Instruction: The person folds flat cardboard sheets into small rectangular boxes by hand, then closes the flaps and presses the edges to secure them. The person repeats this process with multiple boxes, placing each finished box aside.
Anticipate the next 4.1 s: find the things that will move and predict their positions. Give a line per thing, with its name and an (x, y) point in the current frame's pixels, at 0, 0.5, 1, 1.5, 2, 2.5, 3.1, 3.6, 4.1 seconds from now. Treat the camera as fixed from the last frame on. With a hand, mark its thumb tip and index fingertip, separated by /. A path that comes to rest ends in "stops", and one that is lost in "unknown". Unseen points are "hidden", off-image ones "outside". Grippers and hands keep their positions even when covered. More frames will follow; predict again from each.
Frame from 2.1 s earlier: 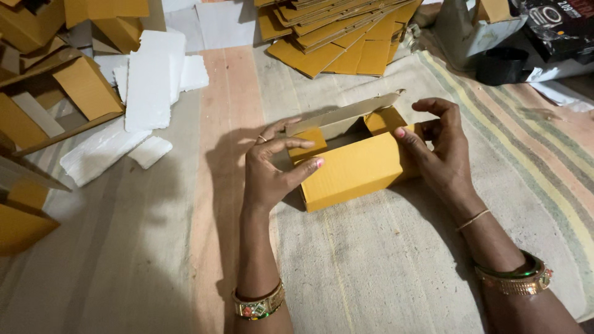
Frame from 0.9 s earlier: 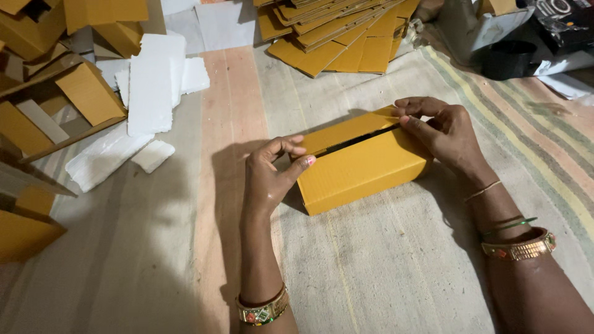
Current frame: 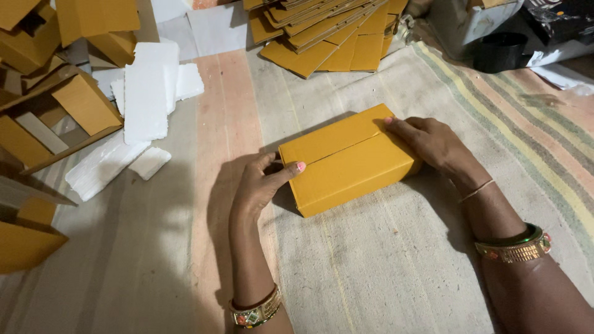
yellow cardboard box: (347, 159) (343, 156) (350, 135) (348, 131) (343, 135) (344, 135) (341, 136) (342, 135) (357, 126)
left hand: (302, 167)/(289, 160) (295, 176)/(273, 149) (300, 152)/(300, 141) (314, 145)/(313, 154) (304, 140)/(306, 147) (295, 140)/(299, 142) (299, 145)/(299, 148) (305, 141)/(306, 146) (323, 167)/(321, 133)
right hand: (388, 124)/(398, 131) (388, 126)/(386, 120) (410, 108)/(402, 88) (379, 108)/(413, 65) (336, 124)/(350, 86) (298, 147)/(291, 114) (334, 125)/(337, 94) (355, 113)/(359, 84) (335, 138)/(323, 118)

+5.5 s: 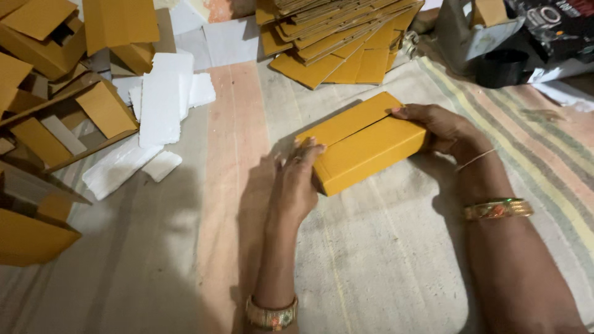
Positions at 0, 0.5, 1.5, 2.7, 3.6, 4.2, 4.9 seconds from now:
yellow cardboard box: (363, 142) (353, 143) (361, 136) (355, 128) (366, 118) stops
left hand: (305, 179)/(321, 144) (430, 123)/(386, 98) (369, 132)/(309, 123) (445, 145)/(394, 100) (349, 128)/(325, 116) (340, 130)/(328, 121) (335, 132)/(325, 121)
right hand: (397, 107)/(387, 115) (400, 102)/(390, 106) (395, 106)/(389, 101) (408, 98)/(401, 88) (403, 91)/(406, 70) (421, 81)/(414, 89) (353, 123)/(363, 81)

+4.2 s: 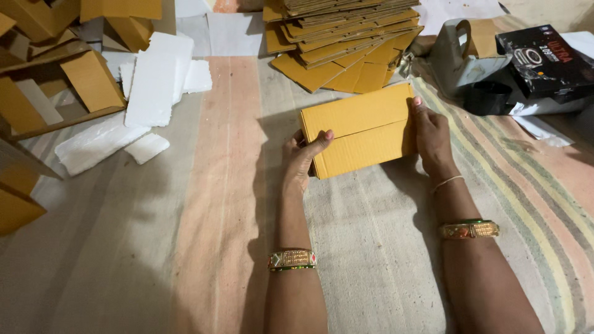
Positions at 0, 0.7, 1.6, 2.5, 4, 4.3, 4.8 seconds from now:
yellow cardboard box: (360, 131) (363, 129) (364, 141) (360, 137) (348, 137) stops
left hand: (333, 136)/(321, 126) (328, 137)/(318, 126) (348, 156)/(336, 131) (326, 126)/(272, 112) (395, 148)/(382, 108) (309, 117)/(270, 106) (364, 132)/(339, 99)
right hand: (413, 101)/(405, 108) (346, 131)/(360, 91) (405, 93)/(402, 99) (398, 100)/(396, 101) (391, 100)/(385, 103) stops

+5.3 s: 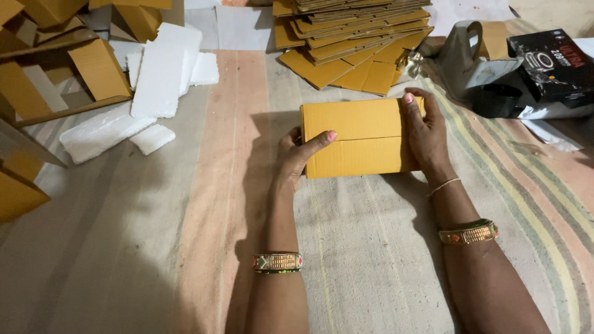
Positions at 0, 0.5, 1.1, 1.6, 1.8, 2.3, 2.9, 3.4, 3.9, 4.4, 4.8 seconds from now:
yellow cardboard box: (362, 137) (357, 134) (357, 134) (351, 125) (355, 103) (390, 141) (366, 132) (344, 143) stops
left hand: (328, 135)/(321, 130) (318, 127)/(315, 138) (320, 125)/(315, 136) (318, 120)/(309, 124) (347, 135)/(315, 105) (344, 161)/(344, 124) (281, 116)/(258, 100) (344, 133)/(303, 108) (311, 136)/(305, 139) (297, 129)/(294, 150) (301, 135)/(296, 136)
right hand: (403, 98)/(404, 93) (325, 145)/(324, 111) (322, 154)/(321, 114) (397, 105)/(393, 111) (430, 91)/(399, 106) (446, 92)/(416, 110) (400, 120)/(405, 90) (374, 130)/(378, 97) (376, 116)/(392, 92) (307, 155)/(313, 118) (378, 114)/(374, 114)

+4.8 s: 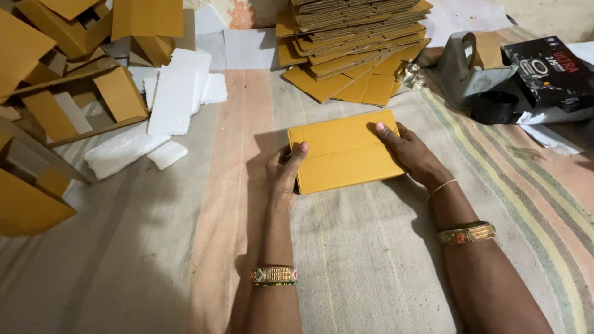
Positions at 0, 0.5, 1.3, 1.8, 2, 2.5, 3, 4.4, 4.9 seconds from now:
yellow cardboard box: (346, 151) (353, 149) (353, 151) (353, 146) (353, 150) (227, 65) hidden hidden hidden
left hand: (305, 147)/(301, 148) (311, 152)/(311, 147) (313, 147)/(313, 147) (315, 149)/(311, 150) (312, 150)/(310, 157) (139, 67)/(166, 77) (216, 97)/(234, 94) (323, 152)/(328, 154) (334, 152)/(338, 155)
right hand: (380, 124)/(377, 124) (394, 114)/(388, 120) (358, 135)/(379, 108) (388, 120)/(382, 126) (394, 117)/(383, 122) (420, 108)/(406, 122) (405, 116)/(402, 120) unknown

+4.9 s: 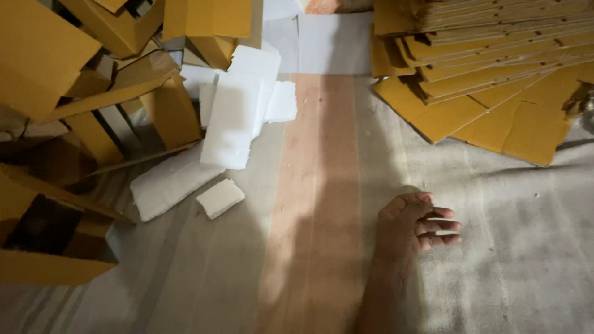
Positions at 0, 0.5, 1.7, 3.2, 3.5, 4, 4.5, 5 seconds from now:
yellow cardboard box blank: hidden (419, 14) (428, 234) (450, 230) (441, 224) (432, 221) (438, 225) (432, 220)
left hand: (426, 196)/(429, 198) (362, 169)/(396, 172) outside/(437, 228) (410, 198)/(415, 173) (357, 181)/(327, 137) (357, 173)/(336, 143) (340, 188)/(317, 153) (366, 206)/(329, 145)

